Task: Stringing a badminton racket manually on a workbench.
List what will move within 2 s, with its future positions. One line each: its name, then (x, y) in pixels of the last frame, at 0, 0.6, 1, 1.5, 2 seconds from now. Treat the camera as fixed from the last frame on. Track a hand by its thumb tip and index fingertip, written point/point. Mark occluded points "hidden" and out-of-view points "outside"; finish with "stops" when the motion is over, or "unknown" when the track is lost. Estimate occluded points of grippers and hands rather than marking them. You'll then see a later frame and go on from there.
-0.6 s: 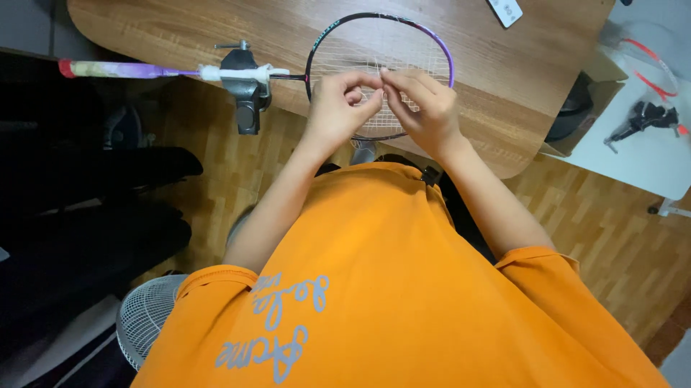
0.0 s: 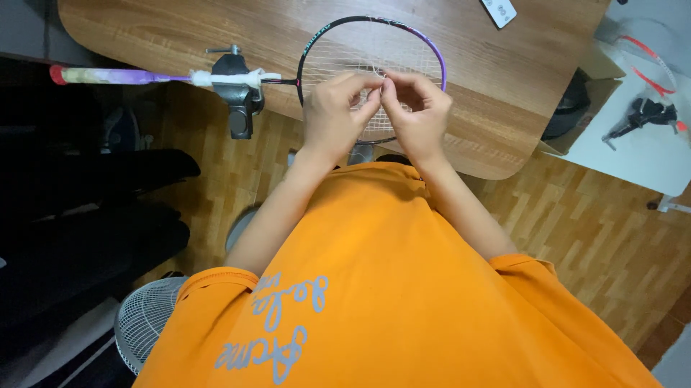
white racket string: (382, 78) (380, 75) (375, 79) (378, 71) (364, 74)
left hand: (382, 91)/(380, 80) (376, 84)/(376, 79) (372, 92)/(368, 92) (371, 77)/(367, 70) (357, 77)/(365, 78)
right hand: (386, 85)/(387, 72) (389, 86)/(389, 70) (383, 88)/(382, 75) (384, 71)/(381, 75) (367, 83)/(370, 70)

